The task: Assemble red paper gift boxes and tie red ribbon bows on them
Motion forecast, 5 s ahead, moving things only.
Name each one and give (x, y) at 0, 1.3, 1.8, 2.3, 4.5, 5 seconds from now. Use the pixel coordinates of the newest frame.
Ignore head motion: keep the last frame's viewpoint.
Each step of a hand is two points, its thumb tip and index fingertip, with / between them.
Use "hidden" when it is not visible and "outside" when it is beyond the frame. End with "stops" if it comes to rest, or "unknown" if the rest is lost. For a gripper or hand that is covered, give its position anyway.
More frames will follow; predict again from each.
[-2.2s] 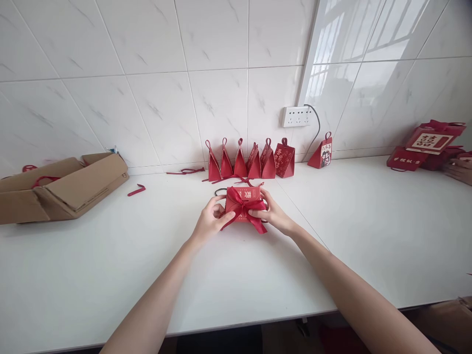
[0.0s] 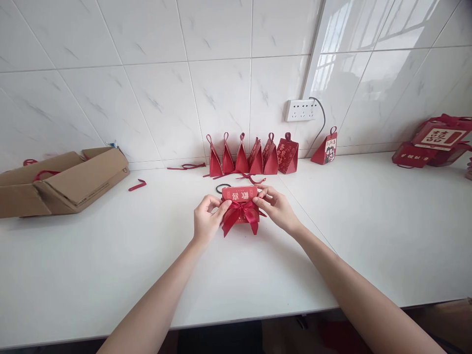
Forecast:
left hand: (230, 199)/(219, 210) (225, 198)/(212, 213) (224, 199)/(213, 214) (232, 203)/(218, 187) (238, 206)/(221, 190) (240, 206)/(220, 193)
right hand: (254, 197)/(260, 202) (257, 190)/(262, 202) (259, 189)/(261, 201) (254, 193)/(262, 204) (234, 225)/(244, 240) (232, 235)/(246, 246)

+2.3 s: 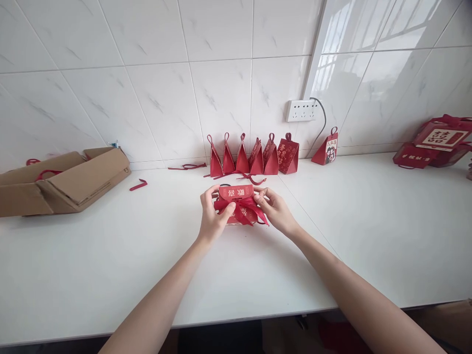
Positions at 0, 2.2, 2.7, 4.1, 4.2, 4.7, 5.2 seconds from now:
right hand: (254, 193)/(262, 204) (235, 225)/(244, 239) (233, 235)/(246, 246) (265, 188)/(266, 202) (253, 201)/(260, 214) (252, 217)/(253, 223) (257, 199)/(263, 210)

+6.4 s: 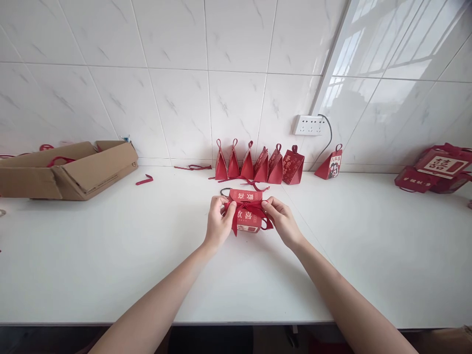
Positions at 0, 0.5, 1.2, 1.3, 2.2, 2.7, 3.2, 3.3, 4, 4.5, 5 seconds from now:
red gift box with ribbon bow: (246, 209) (245, 208) (247, 210) (247, 210) (248, 207) (255, 202) (247, 208) (246, 208) (245, 208) (248, 207) (250, 206)
left hand: (233, 202)/(229, 208) (232, 204)/(229, 211) (232, 204)/(229, 204) (230, 202)/(227, 204) (228, 199)/(225, 201) (220, 199)/(218, 201) (217, 195)/(219, 200) (213, 193)/(218, 198) (241, 213)/(228, 186) (244, 215)/(233, 185) (240, 210)/(237, 212)
right hand: (262, 201)/(269, 213) (263, 200)/(266, 212) (248, 229)/(265, 187) (249, 227)/(265, 187) (249, 226)/(266, 187) (278, 193)/(259, 200) (252, 227)/(259, 191) (247, 232)/(258, 192) (251, 226)/(256, 194) stops

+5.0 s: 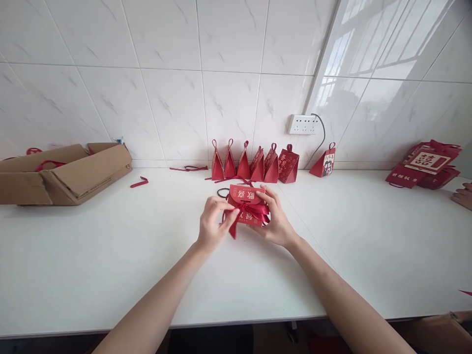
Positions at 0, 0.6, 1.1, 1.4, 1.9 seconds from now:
left hand: (237, 210)/(234, 212) (239, 212)/(237, 215) (237, 211)/(236, 214) (251, 223)/(250, 226) (248, 223)/(246, 227)

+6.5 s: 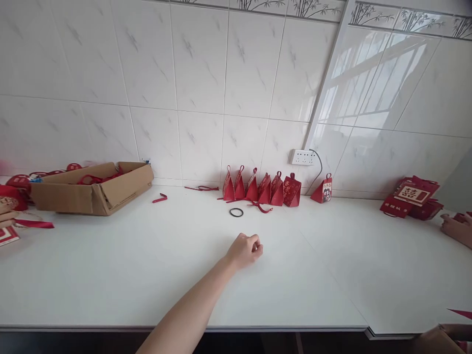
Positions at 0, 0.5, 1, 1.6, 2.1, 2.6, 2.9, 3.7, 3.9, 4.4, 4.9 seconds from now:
red triangular gift box with gold print: (229, 189) (229, 189) (227, 189) (239, 199) (250, 218) (242, 215) (241, 215) (257, 219) (258, 219) (259, 215) (255, 214)
left hand: (260, 246)/(258, 252) (259, 243)/(258, 249) (260, 245)/(254, 245) (235, 211)/(225, 210) (250, 216)/(243, 203) (226, 206)/(241, 206) (227, 207)/(240, 209) (254, 231)/(237, 206) (253, 229)/(241, 211) (264, 240)/(253, 206) (260, 235)/(253, 215)

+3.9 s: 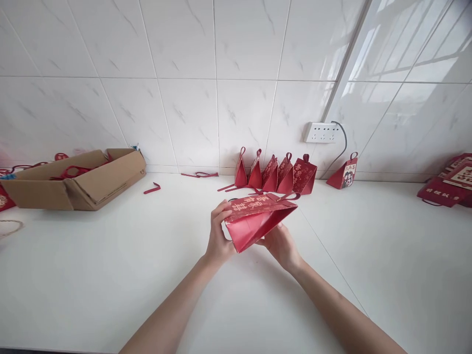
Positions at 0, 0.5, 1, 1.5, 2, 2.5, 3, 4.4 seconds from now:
red triangular gift box with gold print: (255, 219) (258, 214) (252, 213) (254, 211) (256, 211) (254, 210) (255, 210) (263, 205)
left hand: (249, 231)/(232, 211) (262, 247)/(247, 206) (258, 238)/(249, 215) (259, 240)/(248, 220) (259, 241)/(249, 224) (260, 241)/(252, 225) (261, 241)/(254, 226) (260, 241)/(253, 213)
right hand: (275, 217)/(256, 208) (266, 217)/(259, 215) (252, 230)/(263, 205) (253, 238)/(266, 211) (257, 236)/(269, 218) (259, 238)/(270, 218) (260, 240)/(270, 218) (251, 238)/(259, 220)

